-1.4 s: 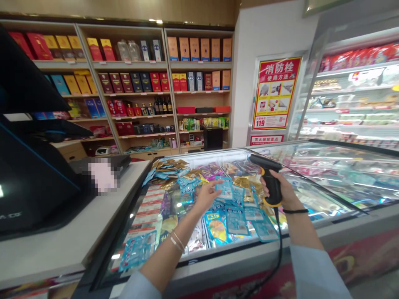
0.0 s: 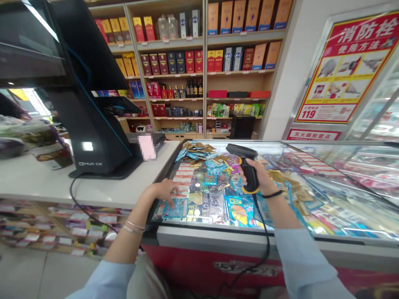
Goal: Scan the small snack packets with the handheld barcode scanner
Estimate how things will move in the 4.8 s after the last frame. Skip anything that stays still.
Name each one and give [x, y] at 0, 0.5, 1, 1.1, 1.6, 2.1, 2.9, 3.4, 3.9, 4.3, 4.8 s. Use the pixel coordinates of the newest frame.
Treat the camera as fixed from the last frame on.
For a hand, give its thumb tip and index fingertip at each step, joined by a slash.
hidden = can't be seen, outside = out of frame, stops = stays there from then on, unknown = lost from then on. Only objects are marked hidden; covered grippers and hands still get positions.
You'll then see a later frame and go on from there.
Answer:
black and yellow barcode scanner: [247, 164] [247, 164] [246, 154] [243, 151] [226, 164] [224, 167] [227, 163] [293, 171] [326, 183] [319, 189] [289, 169]
blue snack packet: [175, 208] [198, 182] [195, 161] [195, 158] [195, 154] [193, 153] [215, 158] [233, 162] [274, 189] [276, 190] [251, 182]
left hand: [172, 209]/[177, 196] [197, 180]/[196, 176] [193, 158]/[189, 162] [195, 159]/[189, 161] [199, 157]/[197, 156] [197, 157]/[195, 158] unknown
right hand: [245, 159]/[240, 165] [245, 158]/[240, 163] [241, 151]/[238, 155] [239, 149]/[237, 154] [224, 160]/[223, 164] [220, 167]/[221, 173] [225, 160]/[225, 166] [288, 166]/[282, 171] [322, 176]/[313, 181] [313, 182]/[308, 189] [284, 164]/[277, 165]

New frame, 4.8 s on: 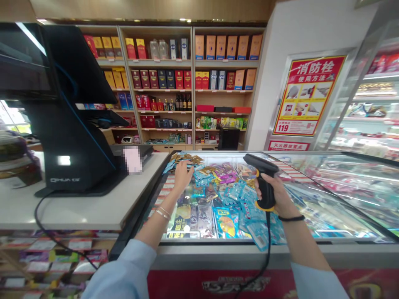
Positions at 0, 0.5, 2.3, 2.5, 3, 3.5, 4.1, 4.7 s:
black and yellow barcode scanner: [264, 178] [227, 175] [224, 177] [219, 171] [214, 179] [214, 178] [213, 179] [246, 171]
blue snack packet: hidden [202, 178] hidden [182, 162] [182, 163] [182, 162] [182, 163] [204, 167]
left hand: [192, 167]/[193, 164] [199, 181]/[200, 173] unknown
right hand: [260, 174]/[255, 175] [223, 172]/[223, 176] [219, 175]/[219, 181] [214, 171]/[214, 174] [208, 179]/[209, 184] [208, 179]/[210, 184] [208, 179]/[209, 184] [240, 169]/[238, 171]

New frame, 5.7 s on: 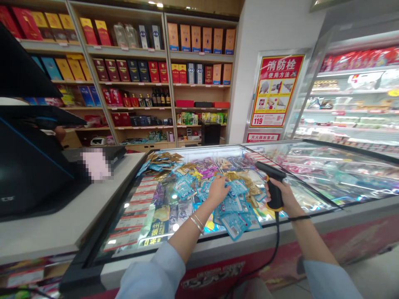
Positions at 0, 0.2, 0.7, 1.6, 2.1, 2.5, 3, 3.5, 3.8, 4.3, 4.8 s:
black and yellow barcode scanner: [273, 183] [273, 183] [235, 173] [197, 177] [192, 181] [189, 183] [189, 182] [191, 182] [191, 182] [206, 172] [266, 173]
blue snack packet: [183, 188] [183, 188] [183, 188] [182, 186] [165, 171] [159, 168] [158, 168] [157, 168] [157, 167] [160, 166] [224, 167]
left hand: [229, 188]/[229, 182] [224, 182]/[225, 178] [164, 167]/[162, 165] [184, 197]/[178, 182] [165, 181]/[159, 166] [160, 177]/[157, 172] [160, 176]/[161, 174] [160, 176]/[160, 174] [159, 176]/[160, 174] [164, 175]/[163, 173] [221, 174]/[217, 169]
right hand: [268, 179]/[265, 180] [267, 180]/[265, 181] [231, 169]/[230, 172] [192, 175]/[194, 178] [187, 181]/[188, 182] [182, 185]/[186, 188] [183, 186]/[187, 191] [184, 184]/[188, 190] [184, 184]/[188, 190] [201, 171]/[202, 174] [261, 169]/[260, 172]

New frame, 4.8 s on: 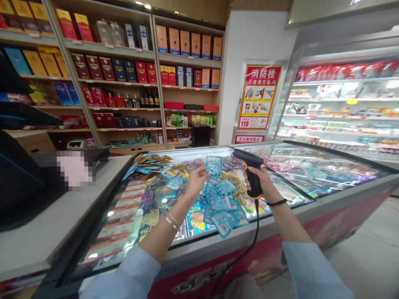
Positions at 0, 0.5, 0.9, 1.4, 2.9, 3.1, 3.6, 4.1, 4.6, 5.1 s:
black and yellow barcode scanner: [252, 170] [253, 175] [249, 176] [225, 166] [186, 176] [182, 180] [184, 182] [185, 181] [185, 181] [226, 160]
blue snack packet: [213, 167] [213, 179] [213, 180] [208, 179] hidden hidden hidden hidden hidden hidden
blue snack packet: [176, 183] [176, 183] [176, 183] [176, 183] [156, 164] [152, 161] [144, 159] [144, 160] [146, 162] [178, 155]
left hand: [211, 173]/[207, 169] [207, 182]/[208, 180] [208, 180]/[208, 178] [160, 170]/[161, 165] [157, 167]/[151, 169] [153, 167]/[151, 165] [147, 165]/[146, 163] [147, 165]/[146, 163] [149, 166]/[148, 165] [178, 159]/[177, 158]
right hand: [247, 167]/[247, 170] [250, 173]/[247, 174] [244, 173]/[242, 174] [221, 163]/[218, 164] [181, 176]/[184, 183] [177, 181]/[181, 188] [178, 182]/[182, 188] [179, 182]/[183, 188] [179, 180]/[184, 186] [220, 157]/[218, 160]

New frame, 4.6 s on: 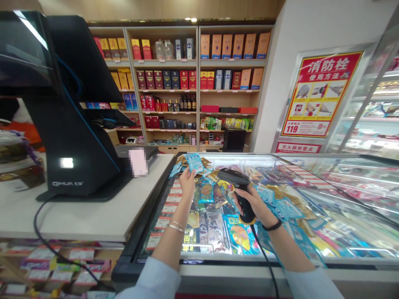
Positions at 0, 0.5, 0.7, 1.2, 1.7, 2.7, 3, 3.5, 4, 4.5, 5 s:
black and yellow barcode scanner: [240, 191] [306, 177] [342, 183] [344, 204] [335, 207] [241, 186] [233, 190] [235, 191] [236, 192] [236, 192] [232, 186]
blue snack packet: [194, 163] [229, 160] [261, 165] [268, 197] [267, 198] hidden hidden hidden hidden hidden hidden
gold snack packet: hidden hidden hidden hidden hidden hidden hidden hidden [195, 184] [196, 184] [192, 165]
left hand: [197, 168]/[194, 166] [231, 165]/[227, 164] [264, 170]/[257, 166] [262, 197]/[260, 188] [271, 201]/[270, 196] [187, 182]/[187, 179] [198, 188]/[196, 181] [195, 184]/[192, 182] [198, 185]/[190, 184] [199, 192]/[192, 184] [192, 169]/[190, 167]
right hand: [234, 189]/[236, 196] [300, 172]/[290, 174] [335, 178]/[323, 179] [338, 199]/[331, 202] [331, 202]/[320, 202] [236, 183]/[235, 187] [228, 188]/[230, 194] [230, 188]/[231, 196] [230, 188]/[232, 197] [230, 189]/[231, 193] [225, 184]/[227, 188]

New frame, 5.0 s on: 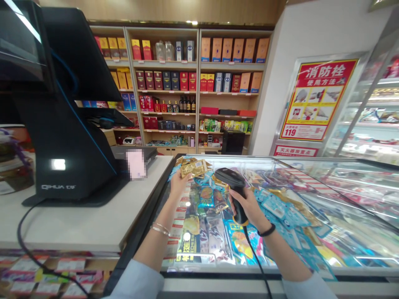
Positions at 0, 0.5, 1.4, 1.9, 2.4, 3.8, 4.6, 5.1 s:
black and yellow barcode scanner: [236, 191] [238, 192] [239, 189] [331, 195] [350, 213] [271, 185] [245, 193] [229, 196]
gold snack packet: [194, 169] [194, 168] [202, 168] [264, 170] [278, 194] [280, 197] stops
blue snack packet: hidden hidden hidden hidden hidden [203, 179] [198, 174] [195, 174]
left hand: [192, 172]/[190, 169] [192, 173]/[190, 170] [200, 174]/[195, 170] [254, 176]/[248, 170] [266, 195]/[258, 182] [204, 182]/[205, 187] [186, 171]/[189, 171] [183, 170]/[186, 170]
right hand: [229, 189]/[230, 193] [232, 190]/[232, 196] [235, 188]/[233, 192] [324, 190]/[314, 190] [347, 207]/[334, 206] [269, 183]/[262, 185] [239, 189]/[237, 192] [223, 196]/[225, 202]

